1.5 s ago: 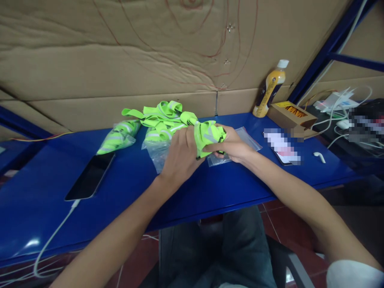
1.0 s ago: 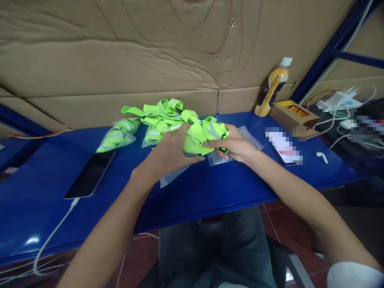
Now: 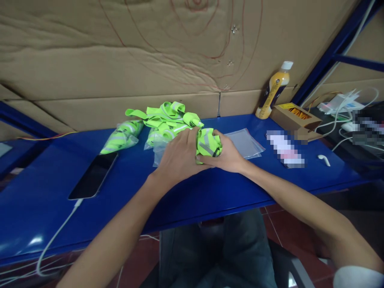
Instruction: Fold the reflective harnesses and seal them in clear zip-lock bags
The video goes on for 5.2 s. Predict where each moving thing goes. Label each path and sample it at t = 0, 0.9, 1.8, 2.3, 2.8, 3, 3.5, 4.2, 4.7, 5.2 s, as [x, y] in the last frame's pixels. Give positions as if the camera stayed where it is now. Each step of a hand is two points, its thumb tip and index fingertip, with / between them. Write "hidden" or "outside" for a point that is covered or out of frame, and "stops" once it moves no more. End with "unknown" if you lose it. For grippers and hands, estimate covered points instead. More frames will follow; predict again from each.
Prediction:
neon green reflective harness: [208, 143] [210, 148] [205, 143] [198, 143] [170, 153] [168, 151] [193, 144] [198, 160] [196, 171] [202, 172]
clear zip-lock bag: [160, 154] [161, 151] [197, 143] [195, 144] [170, 155] [168, 152] [193, 146] [197, 157] [195, 166] [200, 168]
left hand: [213, 163]/[201, 128] [201, 156]/[203, 136] [204, 155]/[200, 124] [206, 153]/[196, 133] [203, 156]/[203, 145] [200, 152]/[202, 143] [211, 154]/[197, 119] [201, 140]/[199, 131] [200, 129]/[202, 133] [211, 143]/[205, 144]
right hand: [197, 158]/[206, 141] [194, 155]/[205, 142] [202, 145]/[202, 133] [199, 148]/[199, 139] [203, 156]/[204, 150] [203, 157]/[202, 157] [204, 133]/[208, 142] [202, 143]/[202, 139] [198, 143]/[203, 150] [203, 138]/[207, 149]

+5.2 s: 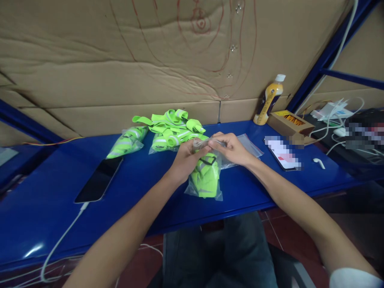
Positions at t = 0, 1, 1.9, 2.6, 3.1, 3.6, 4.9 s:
neon green reflective harness: [205, 174] [198, 158] [206, 158] [207, 166] [210, 152] [200, 140] [218, 127]
clear zip-lock bag: [204, 170] [198, 155] [206, 155] [207, 163] [210, 148] [201, 136] [218, 127]
left hand: [214, 147]/[208, 148] [191, 128]/[191, 133] [198, 134]/[197, 136] [207, 140]/[203, 140] [218, 150]/[211, 137] [205, 139]/[201, 133] [195, 146]/[192, 138]
right hand: [207, 142]/[210, 153] [215, 130]/[214, 136] [211, 133]/[212, 136] [205, 139]/[209, 139] [217, 129]/[219, 130] [197, 155]/[200, 141] unknown

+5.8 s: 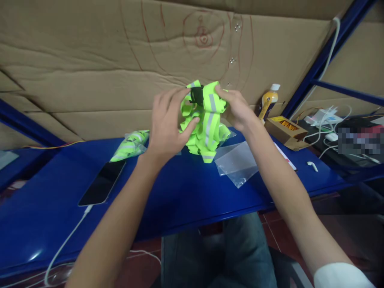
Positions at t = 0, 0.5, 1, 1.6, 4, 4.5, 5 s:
neon green reflective harness: [203, 120] [201, 120] [191, 129] [199, 131] [207, 154] [202, 146] [197, 138]
left hand: [199, 119]/[194, 93] [186, 83]/[182, 94] [179, 74]/[183, 95] [170, 76]/[168, 79] [171, 98]/[164, 99] unknown
right hand: [208, 83]/[208, 100] [203, 81]/[205, 67] [199, 86]/[209, 87] [217, 66]/[218, 78] [225, 78]/[234, 75] unknown

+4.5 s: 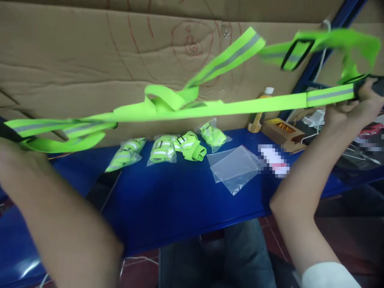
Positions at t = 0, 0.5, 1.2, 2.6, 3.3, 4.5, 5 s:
neon green reflective harness: [191, 157] [187, 148] [197, 159] [195, 152] [193, 137] [174, 135] [187, 133]

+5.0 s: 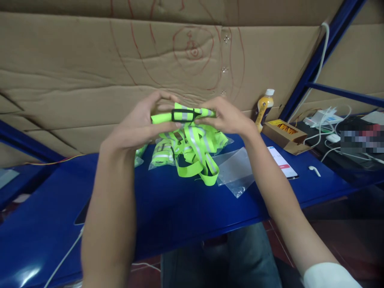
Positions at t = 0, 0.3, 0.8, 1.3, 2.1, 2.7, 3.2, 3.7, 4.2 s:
neon green reflective harness: [191, 136] [183, 134] [182, 138] [192, 131] [182, 120] [200, 165] [195, 171] [196, 167] [204, 166]
right hand: [192, 122]/[201, 124] [197, 113]/[182, 110] [194, 135]/[181, 111] [192, 123]/[198, 118] [183, 112]/[179, 108] [200, 169]/[199, 163] [210, 170]/[191, 168] [200, 167]/[195, 152] [198, 169]/[200, 157]

